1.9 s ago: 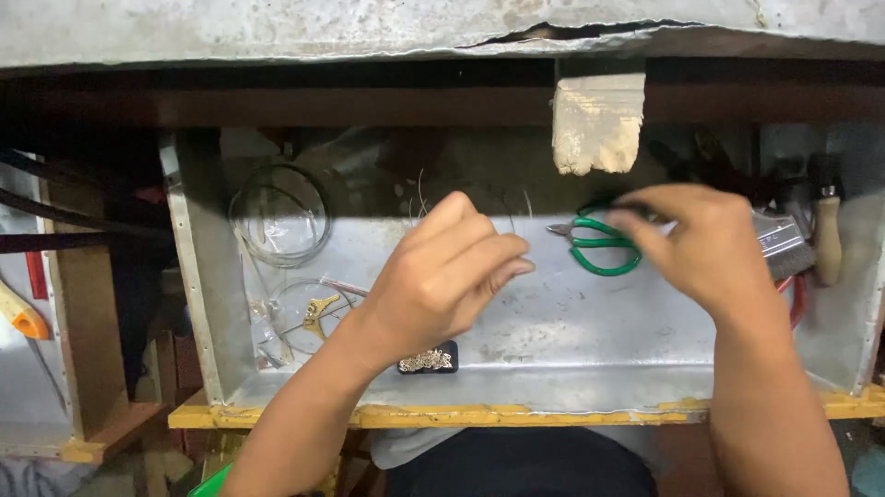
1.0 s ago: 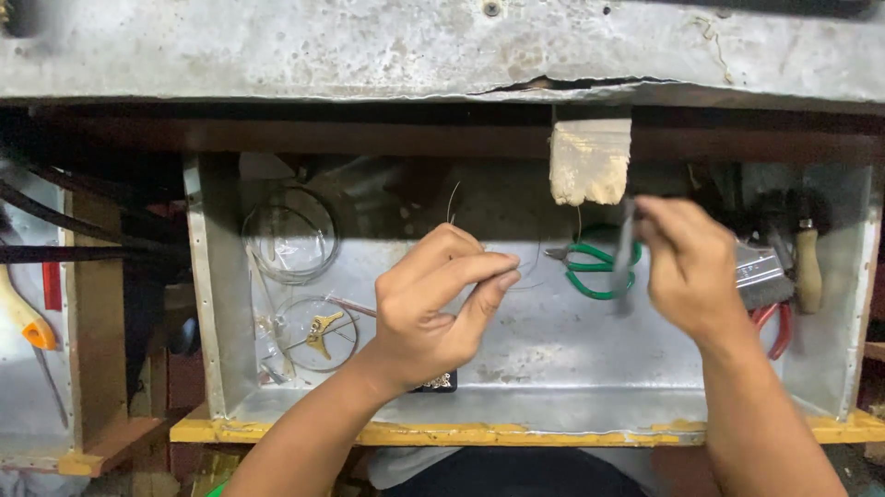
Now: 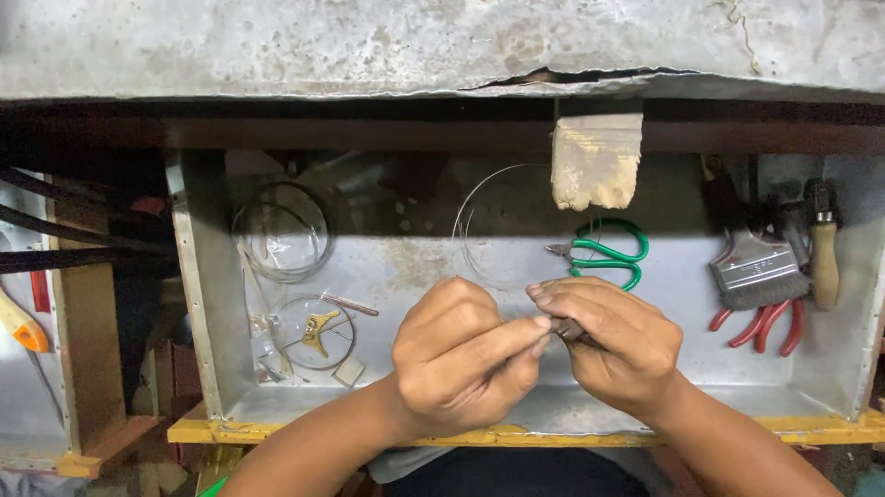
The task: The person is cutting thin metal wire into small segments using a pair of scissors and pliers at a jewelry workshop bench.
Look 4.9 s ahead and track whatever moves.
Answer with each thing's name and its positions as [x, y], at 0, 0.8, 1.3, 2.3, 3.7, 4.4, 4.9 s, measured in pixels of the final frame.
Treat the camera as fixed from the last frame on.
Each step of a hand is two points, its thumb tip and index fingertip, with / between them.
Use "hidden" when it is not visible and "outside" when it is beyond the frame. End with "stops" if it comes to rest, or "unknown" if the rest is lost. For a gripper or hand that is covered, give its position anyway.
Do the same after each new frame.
thin curled metal wire: [498, 255] [498, 256] [497, 257] [512, 264] [513, 264] [508, 277] [499, 273]
dark metal pliers: [573, 330] [569, 327] [567, 326] [583, 392] [580, 367] [586, 390] [582, 380]
left hand: [539, 338]/[542, 322] [540, 331]/[543, 323] [533, 329]/[543, 325] [559, 399]/[576, 406] [573, 385]/[572, 374] [564, 412]/[569, 406] [562, 399]/[563, 394]
right hand: [552, 308]/[544, 304] [552, 303]/[547, 298] [556, 301]/[543, 301] [575, 362]/[557, 387] [568, 340]/[560, 322] [571, 358]/[556, 352] [568, 358]/[551, 342]

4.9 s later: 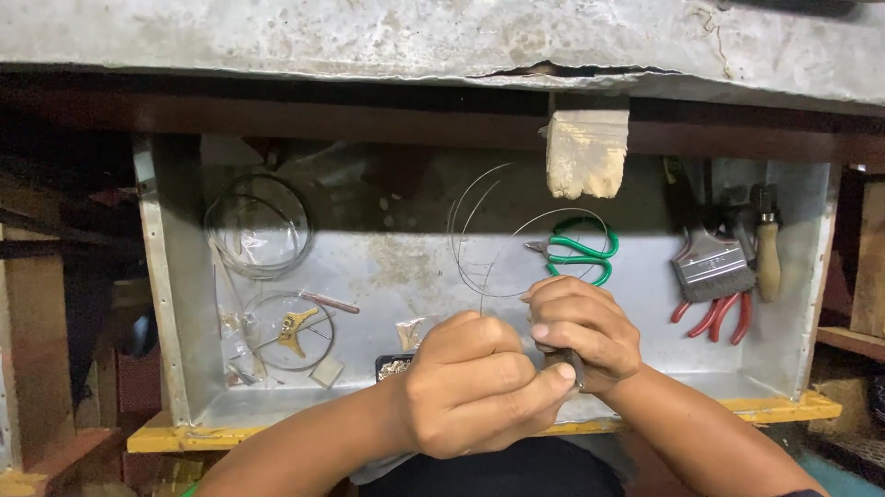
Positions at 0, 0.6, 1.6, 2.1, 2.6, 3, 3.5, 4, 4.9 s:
dark metal pliers: [568, 364] [572, 371] [572, 374] [568, 353] [565, 347] [562, 343] [561, 340] [564, 340] [571, 377]
left hand: [559, 378]/[559, 373] [566, 379]/[567, 377] [556, 377]/[571, 370] [565, 362]/[567, 355] [559, 355]/[564, 351] [559, 355]/[562, 350] [557, 345]/[564, 345] [557, 354]/[561, 343] [553, 374]/[567, 376]
right hand: [555, 344]/[538, 330] [560, 372]/[536, 341] [556, 352]/[535, 356] [542, 326]/[535, 314] [555, 363]/[532, 311] [547, 355]/[532, 308] [547, 355]/[533, 304] [547, 347]/[534, 310] [542, 353]/[542, 367]

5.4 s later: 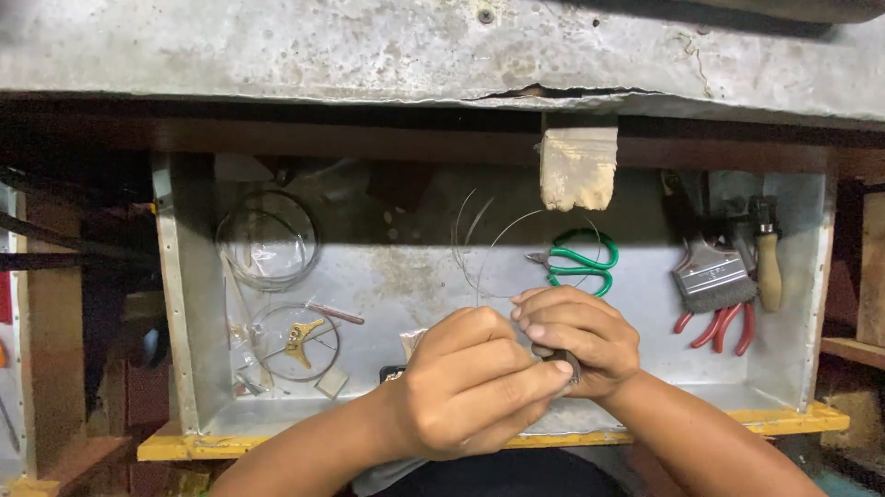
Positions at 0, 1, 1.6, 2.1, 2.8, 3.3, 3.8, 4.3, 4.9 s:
thin curled metal wire: [491, 262] [493, 263] [484, 263] [488, 268] [485, 262] [479, 232] stops
dark metal pliers: [564, 363] [554, 341] [550, 339] [553, 347] [550, 378] [550, 335] [555, 333] [555, 336] [568, 326]
left hand: [555, 377]/[565, 370] [549, 353]/[551, 345] [540, 351]/[547, 336] [543, 354]/[550, 344] [524, 354]/[543, 369] [515, 322]/[533, 314] [522, 321]/[542, 320] [514, 313]/[539, 323] [510, 306]/[529, 306]
right hand: [538, 368]/[532, 333] [536, 358]/[527, 315] [535, 342]/[523, 314] [535, 345]/[527, 323] [540, 341]/[533, 366] [558, 322]/[520, 320] [538, 311]/[513, 319] [534, 314]/[519, 329] [550, 323]/[540, 313]

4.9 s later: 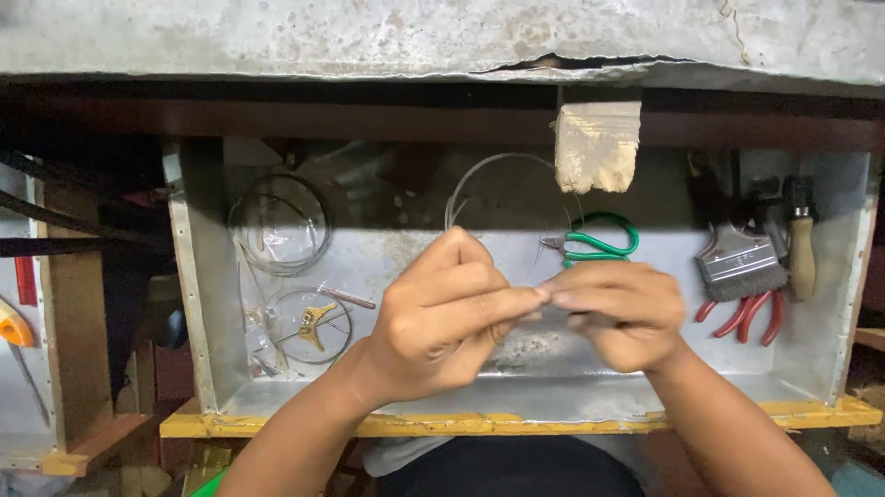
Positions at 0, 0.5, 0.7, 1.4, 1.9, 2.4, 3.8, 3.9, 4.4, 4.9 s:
thin curled metal wire: [491, 214] [480, 239] [473, 236] [502, 249] [521, 261] [522, 261] [492, 239] [491, 238] [498, 245] [490, 223]
green-handled scissors: [592, 244] [592, 244] [584, 260] [590, 321] [603, 311] [605, 315] [594, 242] stops
dark metal pliers: [584, 318] [625, 280] [642, 265] [697, 215] [697, 215] [697, 215] [697, 215] [697, 215] [686, 208] [594, 302]
left hand: [522, 297]/[542, 297] [498, 267]/[504, 262] [494, 258]/[497, 246] [522, 267]/[527, 260] [541, 284]/[544, 272] [545, 286]/[549, 277] [542, 307]/[533, 305] [542, 309]/[532, 305] [512, 280]/[512, 285] [532, 305]/[535, 296]
right hand: [565, 312]/[554, 302] [656, 224]/[684, 219] [598, 274]/[596, 238] [518, 329]/[546, 315] [516, 315]/[562, 315] [539, 305]/[573, 326] [594, 242]/[605, 223] [664, 221]/[672, 221] [690, 214]/[681, 205] [559, 306]/[547, 283]

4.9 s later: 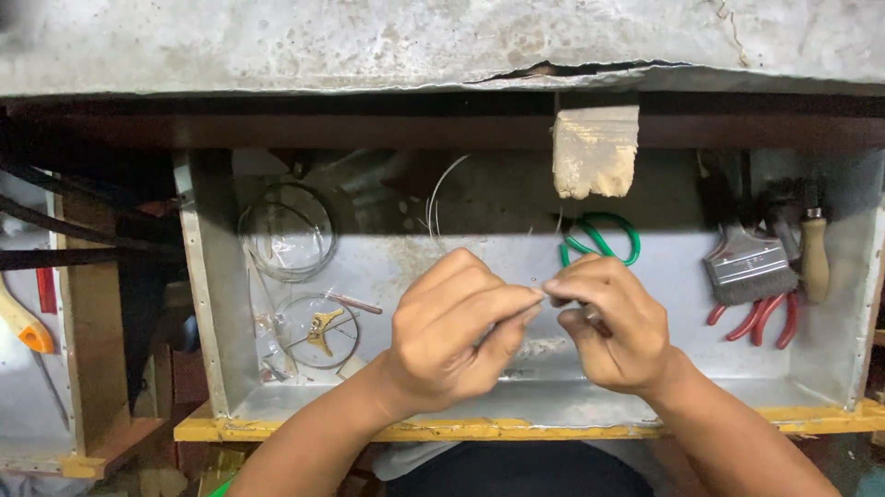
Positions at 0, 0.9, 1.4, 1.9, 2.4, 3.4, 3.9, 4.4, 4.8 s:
thin curled metal wire: [491, 228] [500, 228] [500, 226] [499, 230] [504, 247] [507, 250] [512, 245] [509, 247] [506, 252]
dark metal pliers: [584, 309] [581, 302] [580, 304] [579, 307] [585, 332] [599, 370] [607, 348] [589, 365] [575, 391]
left hand: [533, 310]/[536, 300] [545, 324]/[552, 308] [544, 319]/[553, 307] [543, 321]/[553, 311] [559, 345]/[564, 333] [569, 380]/[579, 368] [582, 364]/[577, 353] [570, 369]/[579, 362] [563, 383]/[576, 376]
right hand: [565, 309]/[552, 287] [569, 289]/[544, 276] [563, 295]/[547, 275] [566, 290]/[547, 275] [565, 310]/[546, 311] [560, 352]/[545, 325] [559, 345]/[555, 308] [553, 367]/[551, 328] [564, 350]/[560, 368]

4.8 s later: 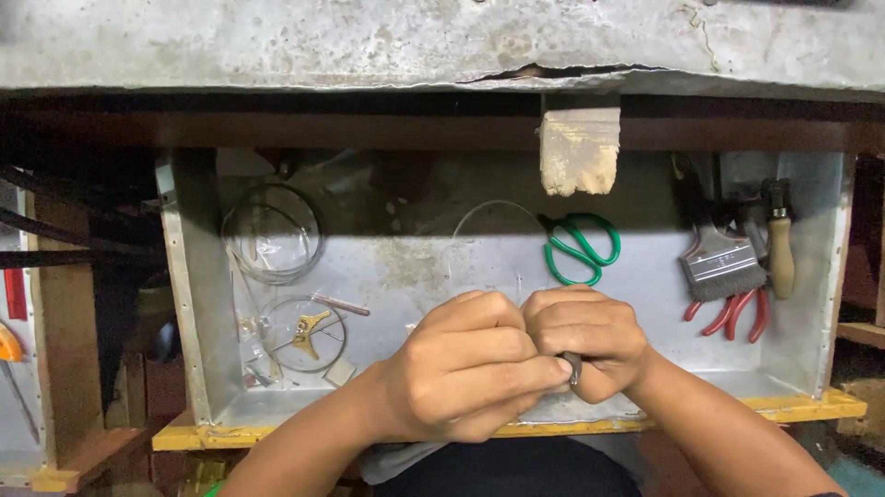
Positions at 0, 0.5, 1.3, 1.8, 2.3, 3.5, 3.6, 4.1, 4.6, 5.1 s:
thin curled metal wire: [495, 248] [498, 244] [489, 238] [493, 242] [489, 237] [496, 229] stops
dark metal pliers: [571, 366] [573, 368] [566, 343] [564, 341] [565, 342] [565, 346] [563, 339] [557, 333] stops
left hand: [552, 372]/[564, 366] [551, 373]/[570, 365] [560, 352]/[562, 348] [558, 350]/[561, 346] [557, 350]/[560, 348] [553, 357]/[563, 351] [555, 351]/[562, 339] [552, 342]/[553, 335] stops
right hand: [551, 343]/[547, 361] [553, 341]/[537, 364] [547, 339]/[535, 309] [548, 335]/[534, 307] [545, 356]/[533, 322] [541, 346]/[528, 324] [540, 339]/[528, 313] [534, 326]/[521, 307] [540, 321]/[527, 298] [540, 348]/[534, 302]

